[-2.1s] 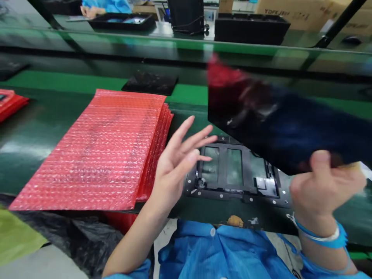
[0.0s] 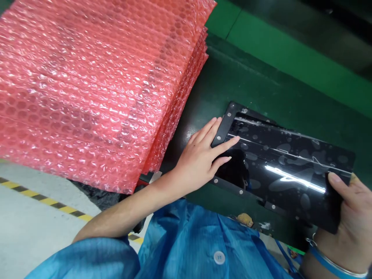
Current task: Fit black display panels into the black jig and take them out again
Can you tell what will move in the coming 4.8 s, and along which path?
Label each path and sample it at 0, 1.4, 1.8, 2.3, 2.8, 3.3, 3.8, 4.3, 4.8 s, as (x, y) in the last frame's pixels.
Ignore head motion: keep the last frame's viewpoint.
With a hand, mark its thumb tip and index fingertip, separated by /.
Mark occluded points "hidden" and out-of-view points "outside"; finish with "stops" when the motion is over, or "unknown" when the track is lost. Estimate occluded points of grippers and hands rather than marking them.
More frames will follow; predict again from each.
black display panel: (285, 170) (297, 165) (297, 163) (312, 164) (287, 119) outside (323, 32) (327, 6) (327, 6)
left hand: (225, 156)/(238, 139) (296, 199)/(307, 178) (292, 137)/(291, 125) (277, 101)/(258, 104) (229, 62)/(228, 82) (299, 129)/(272, 125) (259, 78)/(256, 79) (277, 89)/(275, 102) (267, 82)/(271, 101)
right hand: (323, 173)/(329, 178) (323, 142)/(326, 163) (337, 144)/(331, 150) outside/(345, 166) outside/(337, 171) outside/(347, 156) (344, 69)/(341, 87) outside (359, 96)/outside

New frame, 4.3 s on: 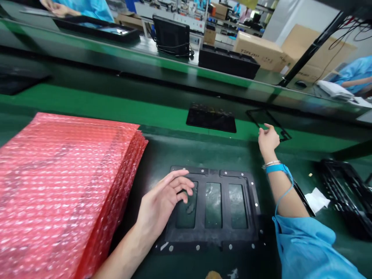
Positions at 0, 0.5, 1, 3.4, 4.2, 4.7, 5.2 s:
black display panel: hidden hidden hidden (29, 178) (216, 257) (235, 209) (221, 220)
thin black plastic frame: (267, 124) (257, 124) (215, 184) (220, 212) (220, 212) (220, 212) hidden
left hand: (176, 177)/(188, 175) (171, 174)/(183, 177) outside/(171, 258) outside (213, 255)/(204, 196) (172, 206)/(168, 181) (184, 225)/(177, 185)
right hand: (261, 130)/(264, 126) (257, 134)/(261, 126) (250, 199)/(250, 186) unknown

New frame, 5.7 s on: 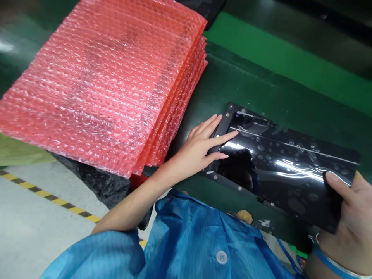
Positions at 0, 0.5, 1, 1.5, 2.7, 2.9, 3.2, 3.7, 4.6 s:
black display panel: (288, 167) (284, 166) (276, 165) (272, 156) (300, 161) (306, 161) (292, 157) (276, 122) (345, 107)
left hand: (225, 155)/(236, 134) (226, 156)/(235, 137) (226, 156)/(234, 136) (279, 213)/(296, 188) (309, 136)/(310, 122) (300, 118)/(307, 90) (263, 97)/(247, 108) (220, 77)/(225, 87) (282, 128)/(263, 130)
right hand: (320, 172)/(325, 165) (319, 169)/(324, 161) (330, 156)/(336, 184) (319, 144)/(328, 163) (360, 142)/(334, 160) (370, 144)/(336, 162) outside/(335, 159) outside/(328, 164) (369, 145)/(351, 146)

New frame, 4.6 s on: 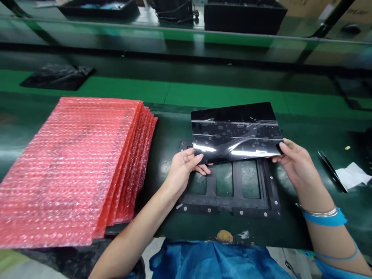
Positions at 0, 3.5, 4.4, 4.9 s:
black display panel: (236, 133) (174, 88) stops
black display panel: hidden (102, 140) (88, 154) (80, 162)
thin black plastic frame: (355, 93) (355, 93) (248, 91) (224, 179)
right hand: (278, 144)/(275, 145) (239, 168)/(247, 160) (261, 127)/(263, 114) (267, 206)/(246, 194)

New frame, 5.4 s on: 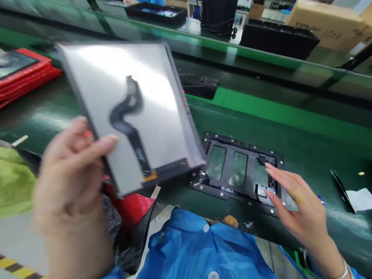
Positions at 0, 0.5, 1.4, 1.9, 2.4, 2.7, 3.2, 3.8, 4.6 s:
black display panel: (134, 116) (248, 160) (252, 173) (253, 174) (254, 175) (253, 174) (251, 174) (234, 167) (238, 165)
left hand: (142, 141)/(130, 118) (243, 159)/(242, 139) (208, 163)/(204, 141) (210, 167)/(208, 143) (207, 166)/(214, 154) (207, 166)/(214, 156) (209, 168)/(213, 156) (275, 220)/(279, 198) (251, 152)/(248, 141)
right hand: (266, 193)/(265, 172) (262, 183)/(257, 170) (273, 164)/(277, 158) (272, 166)/(276, 161) (270, 166)/(275, 161) (270, 165)/(275, 161) (272, 161)/(283, 174) (269, 153)/(286, 163) (278, 148)/(283, 160)

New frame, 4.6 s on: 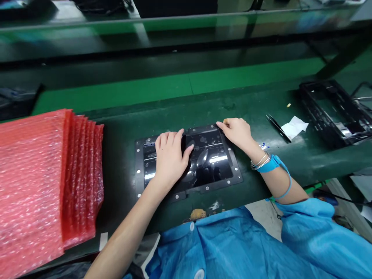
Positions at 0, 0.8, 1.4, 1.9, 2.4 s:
black display panel: (187, 161) (180, 160) (162, 136) (179, 119) (160, 103)
left hand: (190, 143)/(185, 132) (129, 138)/(134, 151) (104, 139)/(117, 140) (154, 154)/(158, 148) (106, 146)/(121, 136)
right hand: (218, 123)/(226, 132) (215, 118)/(220, 135) (203, 132)/(209, 141) (217, 120)/(221, 127) (192, 99)/(203, 100)

